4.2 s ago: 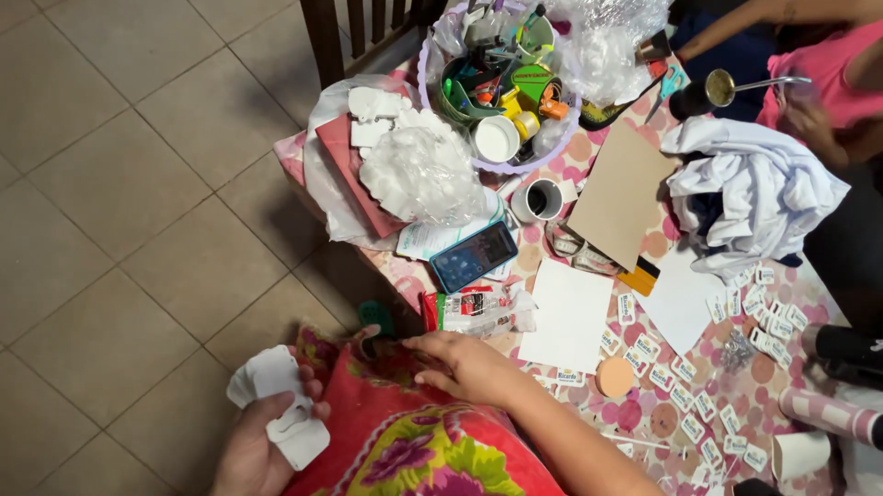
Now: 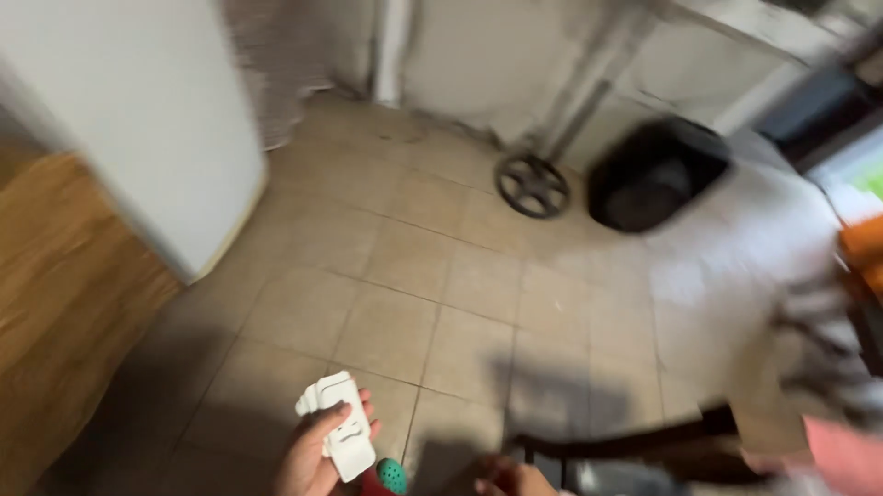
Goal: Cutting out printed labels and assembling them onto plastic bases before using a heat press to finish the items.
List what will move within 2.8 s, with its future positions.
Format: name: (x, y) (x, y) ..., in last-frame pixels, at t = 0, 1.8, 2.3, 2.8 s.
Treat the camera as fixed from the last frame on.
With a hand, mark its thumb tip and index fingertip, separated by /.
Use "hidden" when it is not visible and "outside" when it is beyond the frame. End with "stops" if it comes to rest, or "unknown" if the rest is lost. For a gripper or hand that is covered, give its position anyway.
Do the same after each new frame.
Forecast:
stack of white plastic bottle-opener blanks: (339, 420) outside outside outside
left hand: (346, 408)/(349, 387) outside outside outside
right hand: (467, 466)/(466, 440) outside unknown

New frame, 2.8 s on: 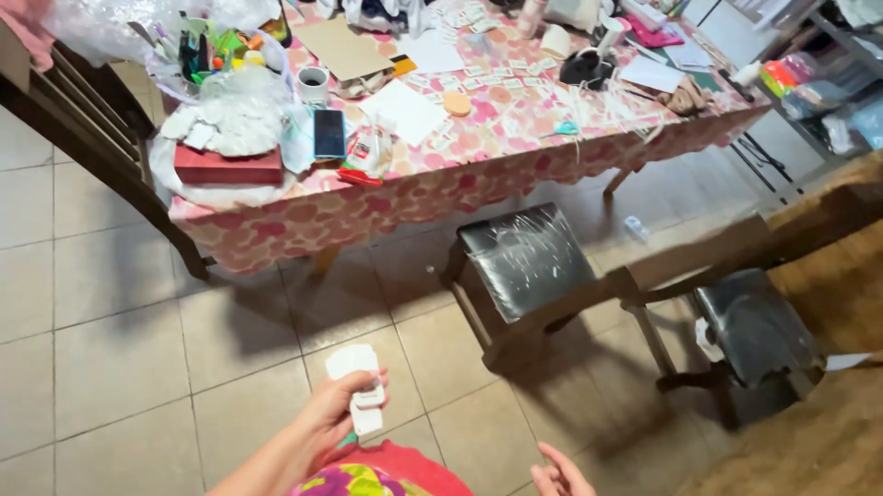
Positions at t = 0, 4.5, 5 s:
white paper sheet: (404, 112) outside outside
right hand: (536, 471)/(542, 446) outside outside

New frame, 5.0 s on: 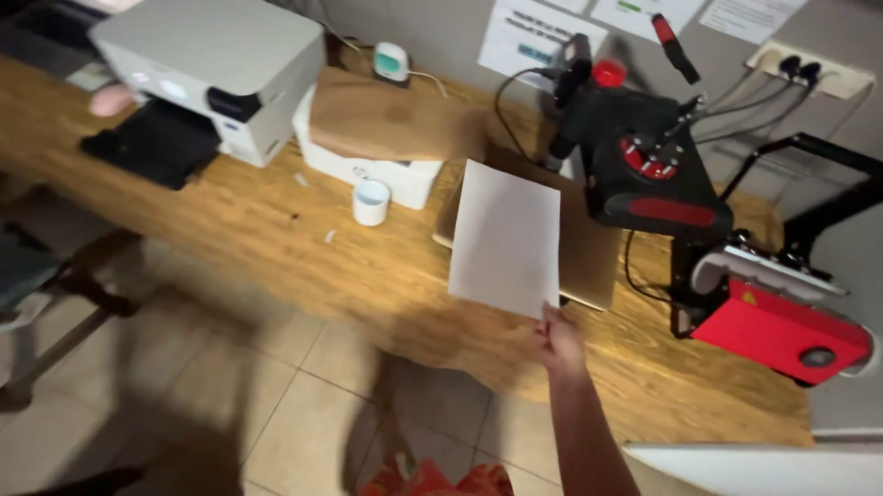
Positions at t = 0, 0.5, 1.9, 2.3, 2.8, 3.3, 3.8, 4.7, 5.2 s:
stack of white plastic bottle-opener blanks: hidden (253, 348) (444, 280) (469, 267) (476, 261) (476, 262) (476, 265) (429, 280) (360, 290)
white paper sheet: (506, 238) (507, 216) (488, 206) stops
white paper sheet: hidden hidden hidden (633, 300) (640, 342) (550, 266) (548, 260) (572, 252) (572, 252)
right hand: (544, 303)/(543, 310) (533, 260)/(539, 265) (592, 281)/(608, 278) (657, 343)/(660, 326) (665, 409)/(680, 401) (590, 313)/(591, 311) (593, 300)/(594, 300) (583, 331)/(600, 339) (572, 311)/(573, 315)

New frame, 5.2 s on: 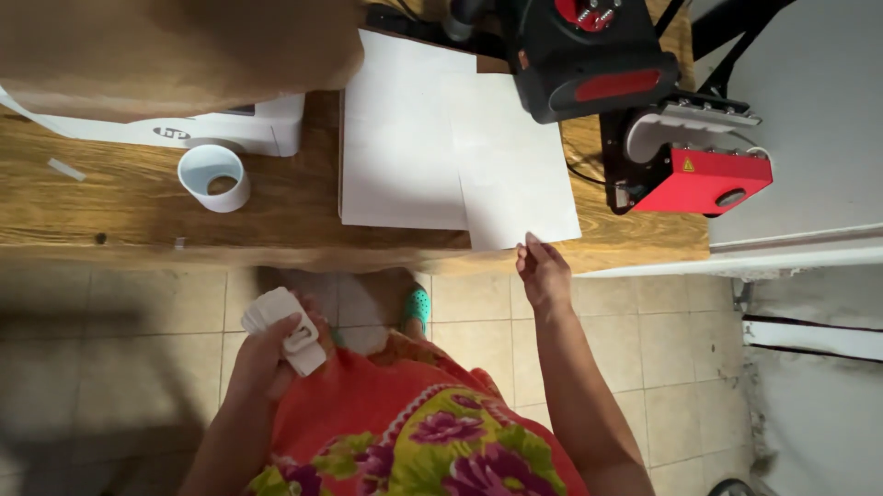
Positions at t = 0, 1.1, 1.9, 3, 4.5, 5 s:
stack of white plastic bottle-opener blanks: (284, 328) (327, 288) (391, 222) (351, 176) stops
white paper sheet: (515, 163) (508, 145) stops
white plastic bottle-opener blank: hidden hidden (461, 193) (415, 91) (399, 88) (399, 88)
left hand: (300, 306)/(301, 304) (338, 277)/(337, 270) (419, 206)/(410, 209) (364, 152)/(367, 162) stops
right hand: (529, 238)/(529, 240) (506, 234)/(510, 238) (459, 187)/(460, 171) (418, 123)/(427, 63) (424, 114)/(425, 98) (467, 161)/(463, 152)

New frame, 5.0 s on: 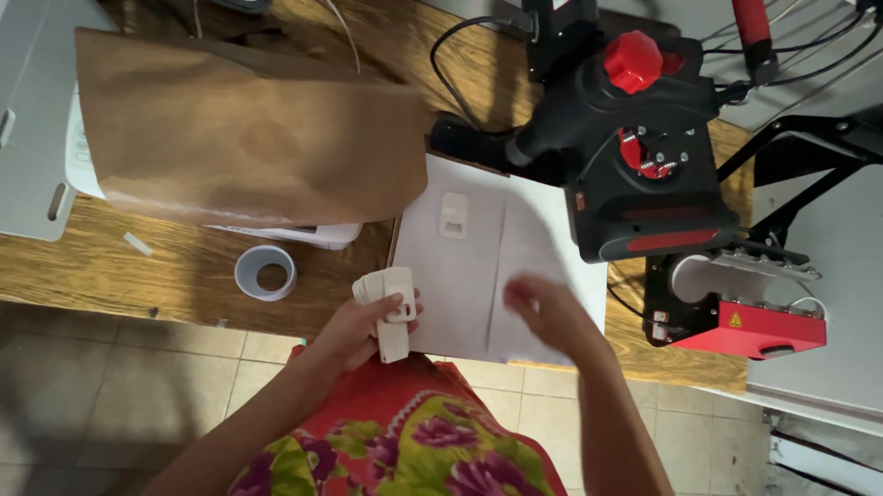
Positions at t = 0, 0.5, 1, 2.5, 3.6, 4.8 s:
stack of white plastic bottle-opener blanks: (388, 310) (398, 312) (390, 313) (386, 336) (385, 308) (399, 309)
left hand: (407, 291)/(404, 294) (414, 299)/(406, 301) (407, 298)/(400, 304) (399, 341)/(411, 312) (410, 319)/(407, 300) (425, 322)/(422, 302)
right hand: (509, 303)/(506, 292) (451, 248)/(472, 222) (442, 227)/(470, 214) (451, 288)/(461, 237) (474, 323)/(441, 300) (459, 314)/(465, 300)

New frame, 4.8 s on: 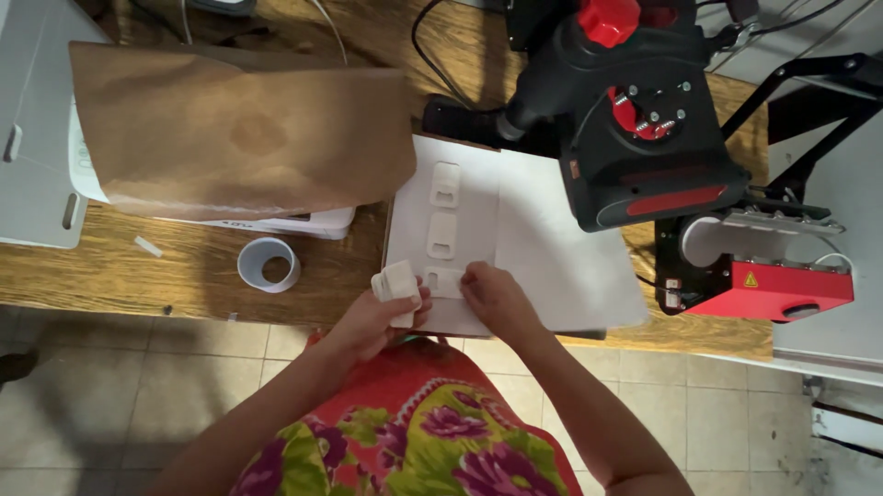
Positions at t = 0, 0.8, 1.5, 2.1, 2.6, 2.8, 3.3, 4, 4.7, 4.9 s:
stack of white plastic bottle-opener blanks: (397, 289) (413, 279) (423, 283) (430, 286) (434, 288) (444, 282) (462, 281) (441, 264) (494, 352) (495, 353)
white paper sheet: (563, 245) (545, 239) (545, 241) (547, 249) (553, 247) stops
white plastic bottle-opener blank: (446, 281) (466, 281) stops
left hand: (422, 300)/(420, 282) (424, 275)/(430, 275) (435, 277)/(442, 276) (442, 282)/(447, 279) (445, 283)/(452, 279) (456, 277)/(460, 278) (479, 287)/(472, 285) (458, 272)/(450, 269) (481, 359)/(490, 354) (480, 362)/(487, 359)
right hand: (459, 291)/(464, 278) (490, 296)/(515, 258) (551, 308)/(604, 296) (588, 308)/(609, 297) (590, 309)/(609, 299) (589, 308)/(619, 290) (476, 316)/(481, 259) (484, 273)/(500, 236) (462, 256)/(507, 234) (472, 262)/(506, 225)

